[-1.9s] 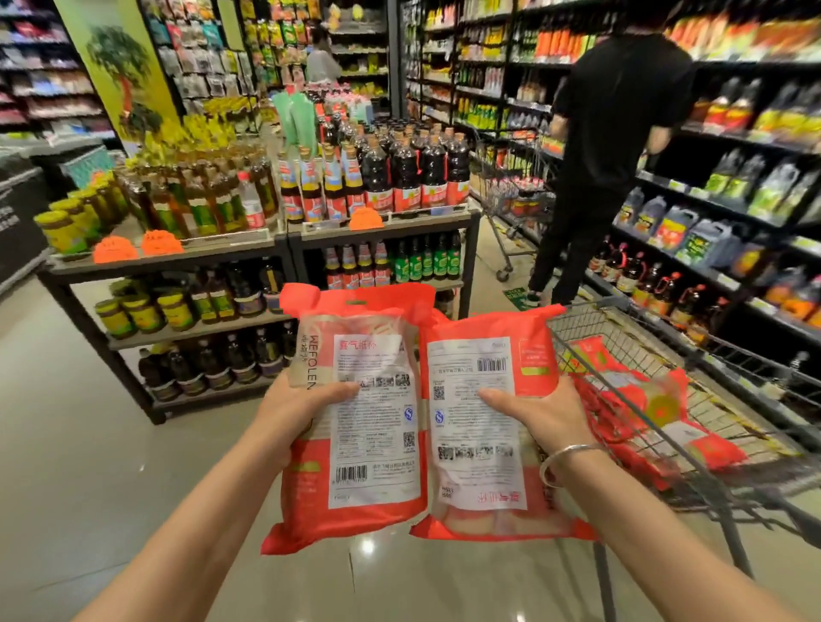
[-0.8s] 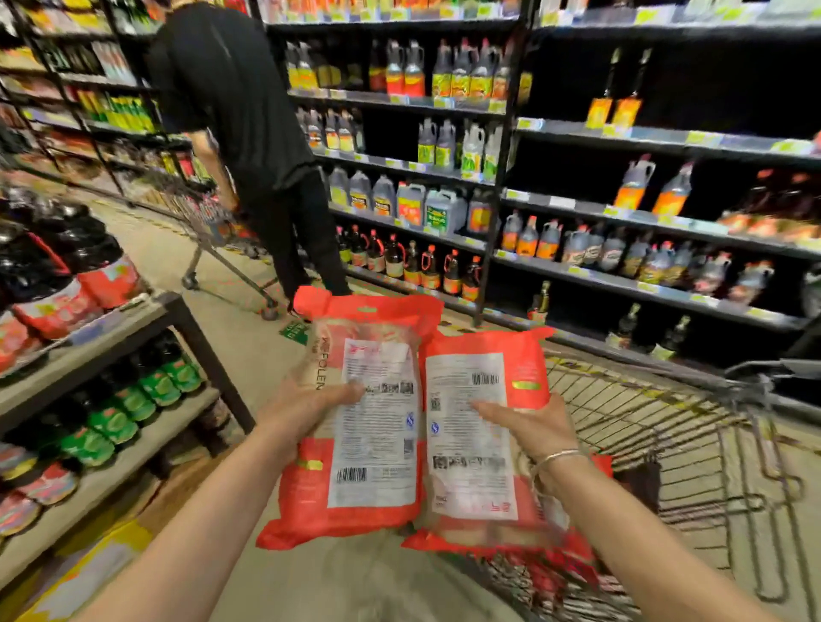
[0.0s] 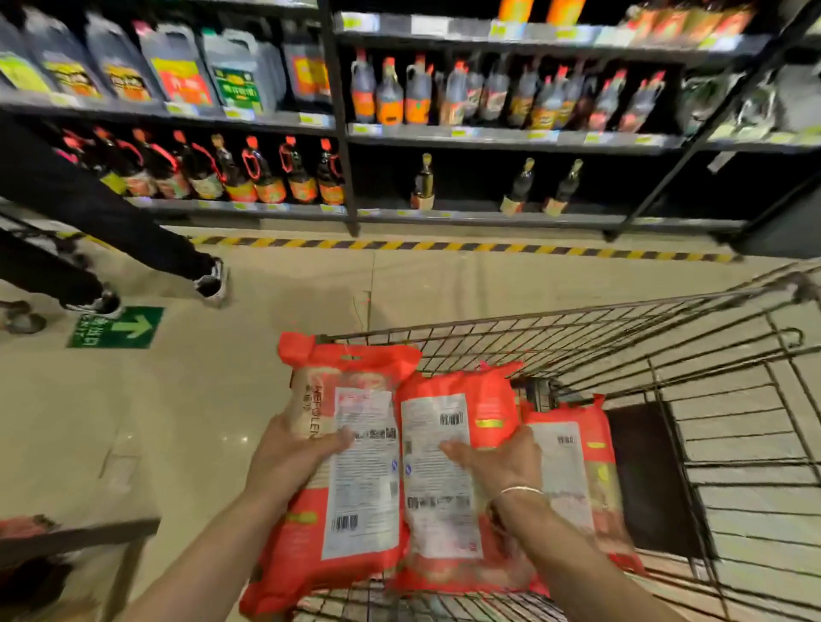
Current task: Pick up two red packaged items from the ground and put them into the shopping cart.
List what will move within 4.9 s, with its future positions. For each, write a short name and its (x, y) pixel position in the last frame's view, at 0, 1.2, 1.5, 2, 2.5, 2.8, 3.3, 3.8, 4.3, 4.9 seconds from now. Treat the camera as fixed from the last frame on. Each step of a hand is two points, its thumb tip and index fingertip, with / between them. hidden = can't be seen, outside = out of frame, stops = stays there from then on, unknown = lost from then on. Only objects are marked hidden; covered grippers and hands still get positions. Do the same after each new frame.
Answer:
red pack of paper cups: (340, 472) (364, 464) (385, 516) hidden hidden hidden hidden hidden hidden hidden
red pack of paper cups: (459, 481) (445, 477) (487, 529) hidden hidden hidden hidden hidden hidden hidden
left hand: (361, 444)/(344, 417) (400, 413)/(359, 358) (571, 345)/(545, 231) unknown
right hand: (435, 449)/(493, 423) (459, 434)/(502, 386) (638, 407)/(726, 353) unknown

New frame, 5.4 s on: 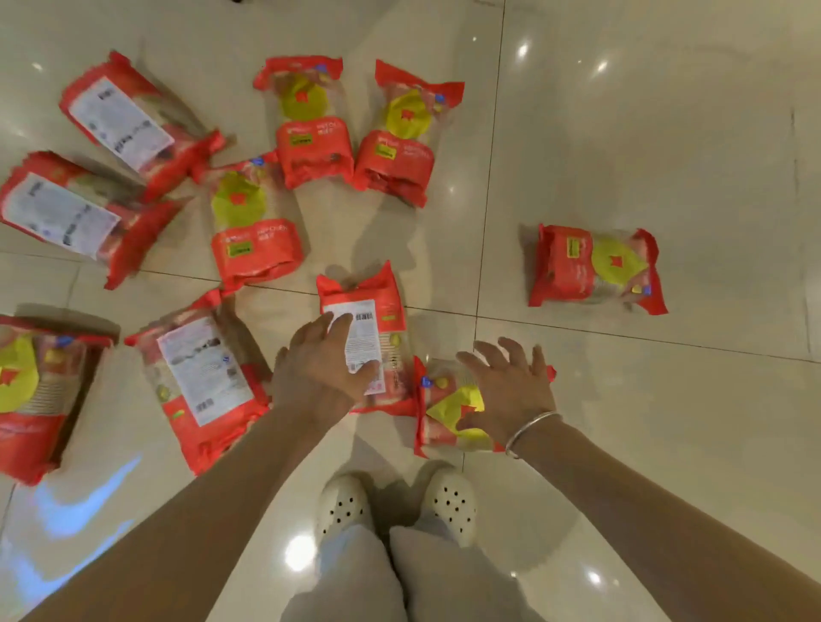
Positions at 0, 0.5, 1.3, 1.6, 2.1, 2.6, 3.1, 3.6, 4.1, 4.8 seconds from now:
red pack of paper cups: (369, 340) (363, 350) (368, 325) (385, 286) hidden hidden hidden hidden hidden hidden
red pack of paper cups: (468, 408) (476, 410) (465, 358) (512, 327) hidden hidden hidden hidden hidden hidden
left hand: (372, 361)/(345, 314) (367, 347)/(326, 299) (381, 333)/(358, 303) (417, 300)/(386, 244) unknown
right hand: (454, 416)/(457, 344) (462, 415)/(448, 363) (472, 343)/(473, 312) (543, 308)/(549, 267) unknown

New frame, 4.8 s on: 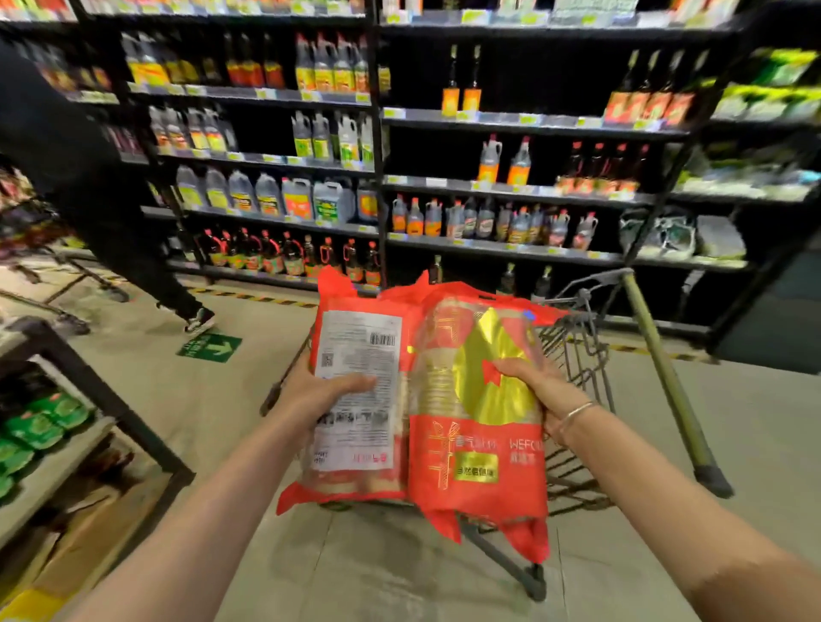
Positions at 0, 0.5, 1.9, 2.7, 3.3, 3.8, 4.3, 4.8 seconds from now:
red pack of paper cups: (359, 398) (408, 339) (436, 375) hidden hidden hidden hidden hidden
red pack of paper cups: (480, 413) (484, 363) (486, 399) hidden hidden hidden hidden hidden
left hand: (377, 388)/(361, 360) (422, 336)/(413, 320) (450, 363)/(427, 347) (698, 302)/(720, 253) unknown
right hand: (485, 367)/(506, 325) (486, 327)/(501, 326) (483, 378)/(512, 379) (697, 322)/(765, 302) unknown

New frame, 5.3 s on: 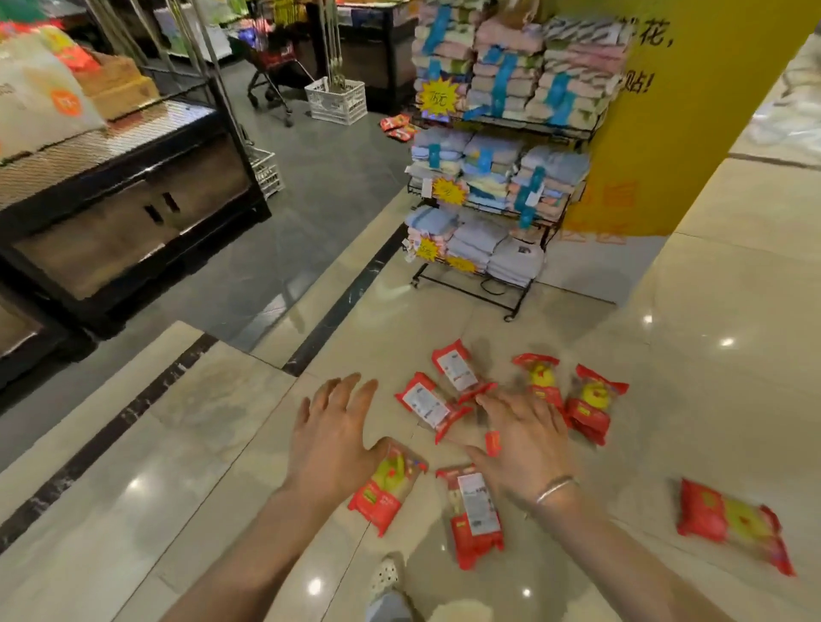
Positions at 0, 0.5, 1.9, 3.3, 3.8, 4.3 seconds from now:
red pack of paper cups: (387, 487) (387, 487) (405, 490) (473, 326) outside hidden
red pack of paper cups: (473, 513) (473, 513) (466, 519) (590, 451) outside hidden
left hand: (395, 432)/(375, 370) (397, 430)/(388, 404) (409, 482)/(403, 477) (483, 312)/(485, 296) outside unknown
right hand: (460, 443)/(473, 386) (447, 426)/(463, 406) (452, 494)/(476, 497) (592, 401)/(632, 408) outside unknown

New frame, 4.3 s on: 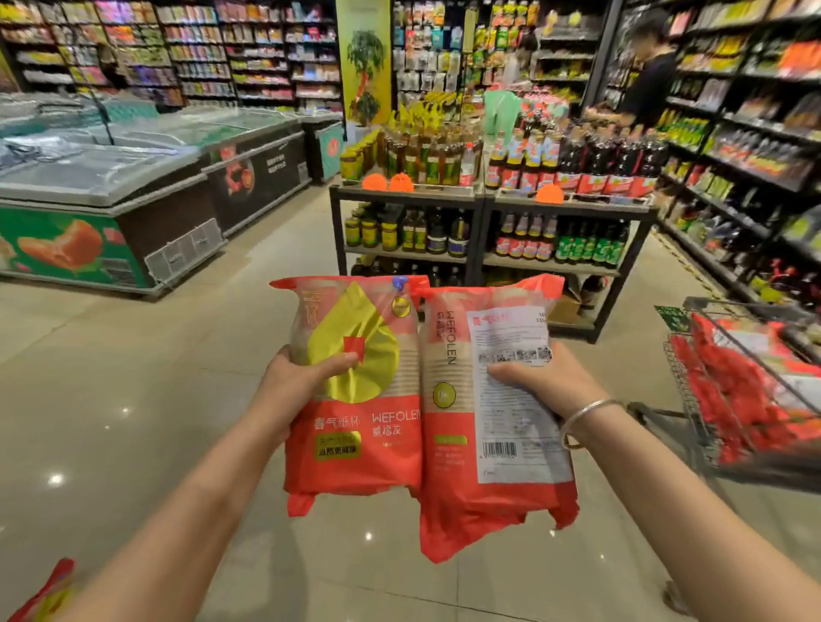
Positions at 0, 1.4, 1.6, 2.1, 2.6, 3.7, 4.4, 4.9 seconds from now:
red pack of paper cups: (355, 389) (622, 221) (640, 219) (698, 226) (749, 271) (750, 316) outside hidden
red pack of paper cups: (496, 410) (682, 253) (695, 245) (730, 246) (781, 287) (785, 326) outside hidden
left hand: (356, 361)/(340, 344) (637, 203)/(632, 203) (654, 199)/(651, 204) (712, 221)/(712, 220) (767, 260)/(761, 271) (774, 311)/(775, 307) outside (809, 310)/outside
right hand: (487, 373)/(492, 356) (693, 237)/(702, 234) (707, 236)/(717, 232) (743, 249)/(764, 256) (792, 279)/(810, 319) (794, 332)/outside outside (765, 303)/(787, 290)

